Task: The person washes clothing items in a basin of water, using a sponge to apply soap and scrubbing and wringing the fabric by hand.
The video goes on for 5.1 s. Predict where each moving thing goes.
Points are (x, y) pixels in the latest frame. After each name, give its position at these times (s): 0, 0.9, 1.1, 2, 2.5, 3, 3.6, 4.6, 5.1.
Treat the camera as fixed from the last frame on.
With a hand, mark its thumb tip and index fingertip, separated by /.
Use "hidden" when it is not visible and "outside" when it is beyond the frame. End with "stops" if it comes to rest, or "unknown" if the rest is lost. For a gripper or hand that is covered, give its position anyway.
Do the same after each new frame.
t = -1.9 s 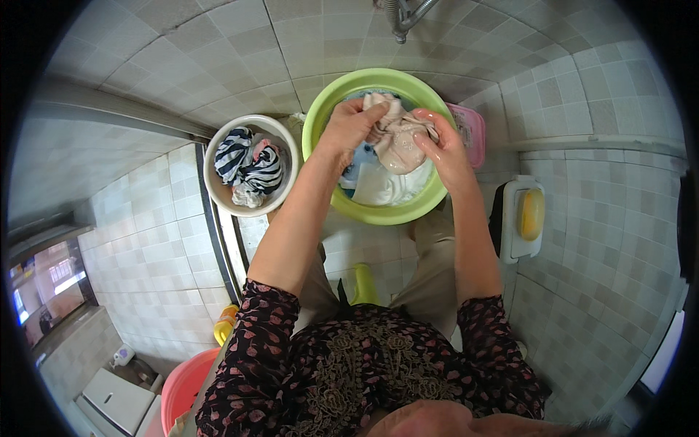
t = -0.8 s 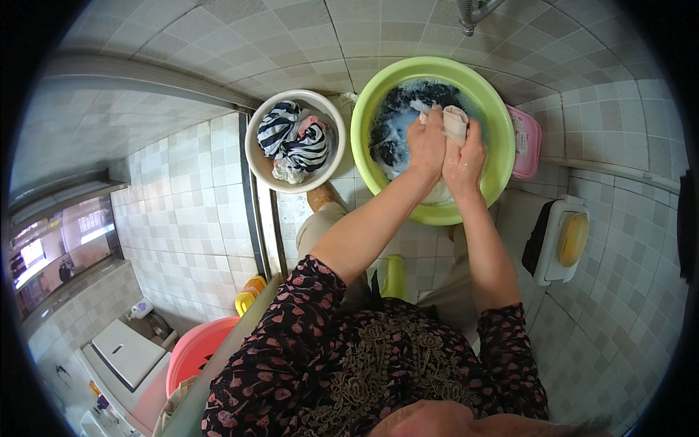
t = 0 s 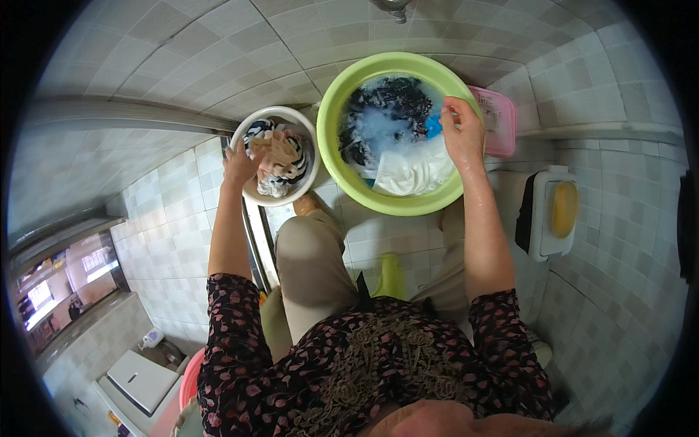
black floral garment: (388, 109) (384, 123) (386, 138) (400, 133) (369, 137) (375, 128) (382, 139) (409, 130) (380, 132)
left hand: (264, 142)/(253, 130) (397, 152)/(390, 142) (404, 174)/(401, 166) (363, 128)/(360, 132) (365, 134)/(383, 126) (351, 119)/(368, 129) (373, 140)/(388, 138) (357, 115)/(360, 114) (371, 110)/(389, 107)
right hand: (446, 110)/(447, 101) (453, 127)/(453, 121) (431, 136)/(433, 129) (410, 117)/(405, 116) (371, 136)/(379, 144) (393, 132)/(398, 120) (387, 128)/(396, 126) (463, 104)/(457, 94) (384, 169)/(362, 154)

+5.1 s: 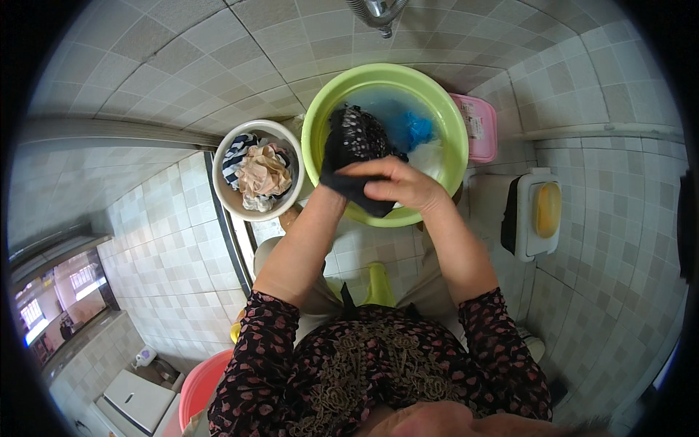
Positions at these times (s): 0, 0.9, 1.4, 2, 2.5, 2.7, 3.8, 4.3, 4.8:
black floral garment: (357, 150) (346, 140) (365, 138) (353, 146) (347, 144) (384, 141) (383, 151) (379, 150) (361, 147)
left hand: (347, 127)/(365, 121) (384, 157)/(383, 121) (373, 155)/(374, 116) (376, 170)/(385, 136) (368, 160)/(371, 121) (347, 142)/(352, 127) (374, 143)/(372, 107) (362, 132)/(360, 121) (330, 105)/(337, 106)
right hand: (364, 187)/(341, 172) (396, 121)/(394, 118) (462, 105)/(448, 100) (375, 150)/(371, 141) (412, 122)/(396, 120) (453, 107)/(433, 97) (402, 124)/(384, 123) (404, 118)/(387, 123) (381, 147)/(379, 143)

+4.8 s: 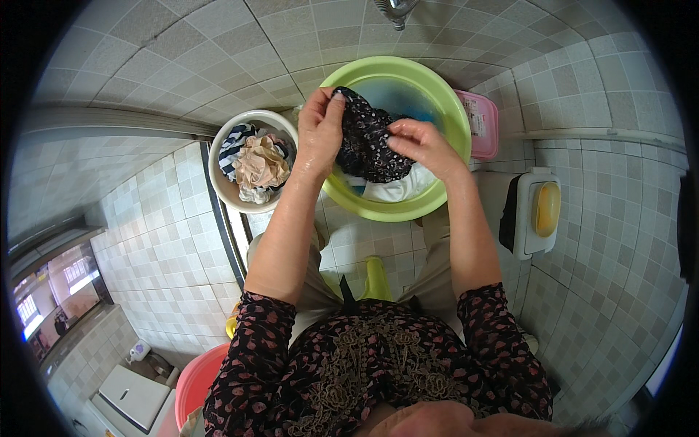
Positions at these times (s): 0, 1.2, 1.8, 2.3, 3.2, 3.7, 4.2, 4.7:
black floral garment: (369, 139) (403, 137) (400, 140) (366, 131) (370, 131) (402, 129) (391, 142) (420, 135)
left hand: (340, 94)/(347, 96) (374, 155)/(375, 123) (401, 175)/(387, 150) (338, 96)/(364, 98) (337, 88)/(344, 99) (358, 103)/(371, 118) (374, 135)/(390, 131) (394, 114)/(401, 110)
right hand: (389, 140)/(386, 136) (474, 106)/(464, 101) (442, 108)/(429, 107) (395, 147)/(392, 133) (417, 122)/(417, 104) (422, 124)/(419, 110) (400, 122)/(412, 118) (444, 110)/(443, 99)

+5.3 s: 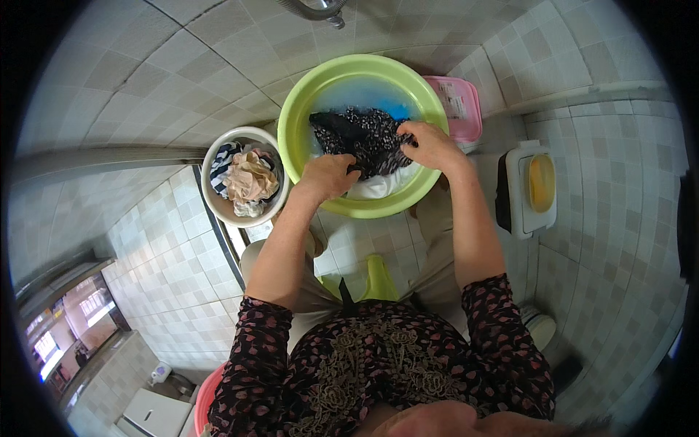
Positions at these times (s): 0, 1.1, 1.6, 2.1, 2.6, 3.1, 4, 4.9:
black floral garment: (366, 139) (335, 142) (344, 137) (332, 137) (344, 139) (319, 130) (344, 123) (332, 128)
left hand: (355, 171)/(347, 158) (304, 117)/(338, 108) (338, 144)/(346, 140) (302, 130)/(332, 118) (327, 132)/(342, 128) (297, 126)/(326, 115) (300, 105)/(317, 102) (252, 79)/(302, 64)
right hand: (407, 145)/(404, 128) (338, 162)/(337, 143) (337, 118)/(340, 99) (329, 148)/(336, 136) (343, 118)/(353, 117) (321, 139)/(330, 137) (363, 163)/(363, 154) (388, 101)/(377, 95)

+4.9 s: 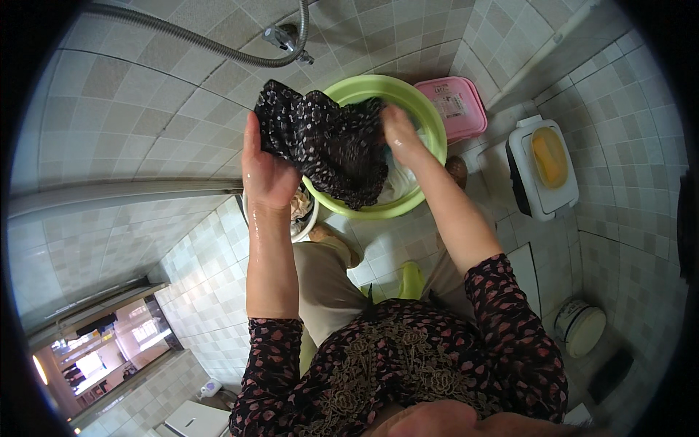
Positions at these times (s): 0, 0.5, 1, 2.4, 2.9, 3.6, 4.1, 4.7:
black floral garment: (330, 142) (355, 163) (367, 161) (327, 148) (336, 140) (349, 127) stops
white garment: (400, 180) (400, 180) (400, 180) (400, 180) (379, 174) (390, 174) stops
left hand: (254, 116)/(286, 98) (333, 153)/(354, 145) (349, 154)/(366, 153) (329, 156)/(319, 163) (334, 156)/(330, 159) (351, 151)/(349, 152) stops
right hand: (381, 112)/(372, 109) (321, 182)/(330, 181) (353, 112)/(363, 121) (340, 159)/(341, 144) (367, 160)/(380, 131) (399, 159)/(403, 161) (395, 163)/(398, 166) (393, 161)/(400, 165)

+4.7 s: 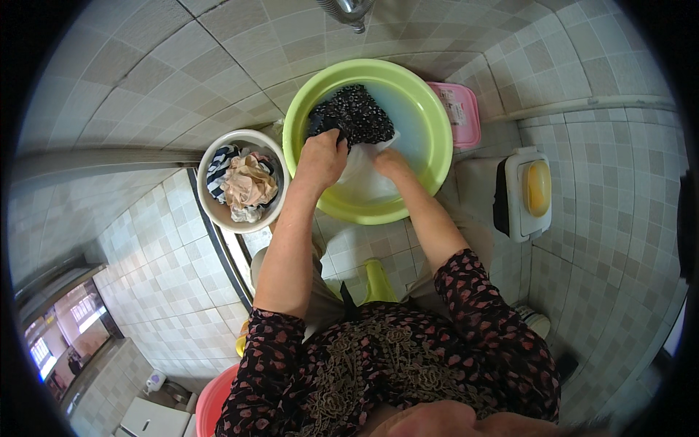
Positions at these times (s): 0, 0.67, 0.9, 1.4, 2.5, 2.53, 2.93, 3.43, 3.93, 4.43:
black floral garment: (352, 117) (338, 124) (358, 117) (374, 115) (368, 113) (368, 113) (368, 114) (368, 115) (381, 115) (355, 117)
left hand: (343, 141)/(337, 143) (304, 102)/(319, 94) (311, 102)/(324, 93) (316, 101)/(327, 92) (308, 102)/(318, 93) (308, 102)/(319, 93) (309, 101)/(319, 92) (319, 103)/(318, 91) (367, 150)/(351, 105) (304, 112)/(311, 108)
right hand: (373, 156)/(377, 161) (387, 127)/(380, 119) (426, 98)/(415, 89) (456, 100)/(445, 99) (458, 96)/(442, 99) (458, 96)/(442, 99) (458, 96)/(441, 98) (456, 95)/(440, 96) (460, 91)/(444, 80) (408, 100)/(416, 87)

